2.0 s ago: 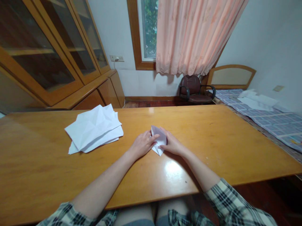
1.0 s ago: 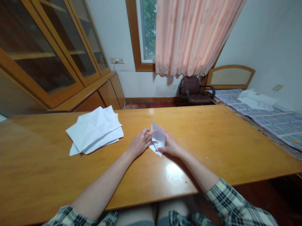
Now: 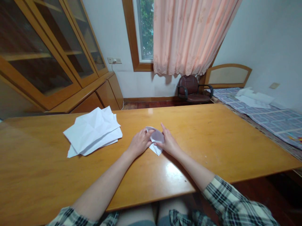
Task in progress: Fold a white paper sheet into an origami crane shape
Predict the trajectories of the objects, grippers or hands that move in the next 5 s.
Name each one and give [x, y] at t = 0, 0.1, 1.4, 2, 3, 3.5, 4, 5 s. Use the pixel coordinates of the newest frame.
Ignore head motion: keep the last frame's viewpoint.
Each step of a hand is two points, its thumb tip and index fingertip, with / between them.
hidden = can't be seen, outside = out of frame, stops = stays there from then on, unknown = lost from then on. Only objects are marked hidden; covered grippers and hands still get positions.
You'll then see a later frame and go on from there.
folded white origami paper: [156, 140] [156, 140] [156, 134] [157, 135] [160, 144] [160, 145] [161, 147] [163, 147]
left hand: [152, 140]/[154, 131] [152, 140]/[155, 129] [153, 135]/[148, 127] [154, 136]/[151, 127] [157, 143]/[159, 133] [157, 144]/[160, 133] [157, 142]/[160, 134] [159, 143]/[163, 138]
right hand: [156, 144]/[162, 123] [156, 143]/[163, 122] [159, 137]/[156, 138] [157, 138]/[157, 137] [166, 133]/[164, 133] [165, 133]/[163, 134] [163, 136]/[160, 135] [166, 131]/[165, 125]

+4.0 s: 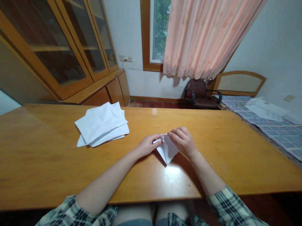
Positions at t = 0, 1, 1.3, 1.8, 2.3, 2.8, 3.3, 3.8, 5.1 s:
left hand: [163, 142]/[166, 135] [165, 143]/[168, 139] [162, 137]/[167, 138] [166, 142]/[167, 136] [166, 144]/[165, 139] [163, 142]/[165, 139] [162, 141]/[164, 140] [162, 142]/[164, 141] [162, 138]/[165, 138]
right hand: [170, 137]/[167, 135] [173, 132]/[173, 126] [172, 132]/[171, 133] [171, 134]/[170, 133] [169, 136]/[166, 135] [169, 134]/[166, 133] [170, 134]/[165, 132] [166, 136]/[164, 134] [167, 135]/[164, 134]

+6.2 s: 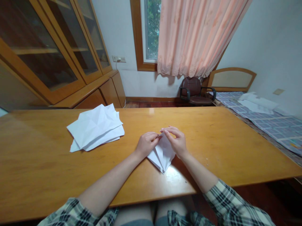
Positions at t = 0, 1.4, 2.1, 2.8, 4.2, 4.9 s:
folded white origami paper: [162, 152] [160, 146] [160, 146] [162, 146] [160, 147] [158, 146]
left hand: [160, 138]/[162, 139] [156, 138]/[156, 139] [155, 139]/[152, 140] [161, 150]/[158, 134] [154, 136]/[160, 133] [157, 137]/[158, 133]
right hand: [165, 132]/[161, 132] [165, 133]/[160, 132] [165, 133]/[160, 133] [163, 135]/[159, 135] [161, 138]/[159, 130] [167, 138]/[167, 135]

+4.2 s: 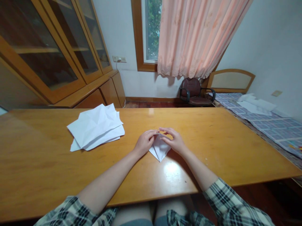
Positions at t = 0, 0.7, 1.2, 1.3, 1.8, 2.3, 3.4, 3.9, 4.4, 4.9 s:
left hand: [154, 136]/[160, 133] [157, 137]/[158, 133] [156, 136]/[161, 133] [156, 136]/[160, 133] [157, 135]/[159, 135] [158, 136]/[159, 136] [156, 138]/[158, 135] [156, 139]/[159, 136] [158, 140]/[160, 136] [159, 140]/[160, 137]
right hand: [161, 137]/[159, 130] [167, 138]/[167, 135] [163, 136]/[164, 138] [163, 137]/[163, 139] [161, 138]/[163, 142] [162, 141]/[163, 144] [159, 145]/[164, 148] [168, 141]/[167, 136] [166, 140]/[166, 145] [162, 144]/[163, 144]

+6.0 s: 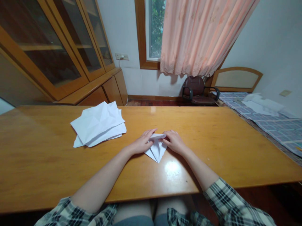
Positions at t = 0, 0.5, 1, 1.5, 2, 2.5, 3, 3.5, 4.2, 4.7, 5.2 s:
folded white origami paper: [157, 148] [153, 146] [158, 146] [158, 145] [159, 145] [159, 145] [158, 143] [159, 140] [157, 139] [155, 138] [155, 137]
left hand: [152, 142]/[157, 130] [150, 137]/[156, 133] [153, 140]/[159, 132] [152, 140]/[158, 132] [153, 137]/[158, 133] [154, 137]/[159, 133] [154, 137]/[157, 134] [156, 135]/[156, 134] [154, 134]/[159, 133] [159, 135]/[158, 133] [157, 132]/[156, 133]
right hand: [160, 140]/[163, 141] [159, 140]/[162, 141] [164, 138]/[162, 134] [163, 138]/[162, 135] [165, 138]/[163, 138] [165, 137]/[163, 140] [165, 137]/[163, 135] [161, 139]/[165, 138] [161, 139]/[160, 131] stops

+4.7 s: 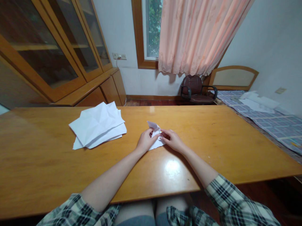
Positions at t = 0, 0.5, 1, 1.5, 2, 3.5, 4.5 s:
left hand: [159, 135]/[158, 132] [157, 131]/[156, 132] [156, 132]/[156, 132] [156, 132]/[156, 132] [156, 133]/[155, 135] [155, 135]/[152, 135] [155, 140]/[153, 138]
right hand: [161, 138]/[159, 130] [162, 137]/[158, 130] [162, 137]/[158, 131] [162, 136]/[159, 131] [161, 134]/[160, 134] [162, 131]/[160, 131] [160, 142]/[156, 142]

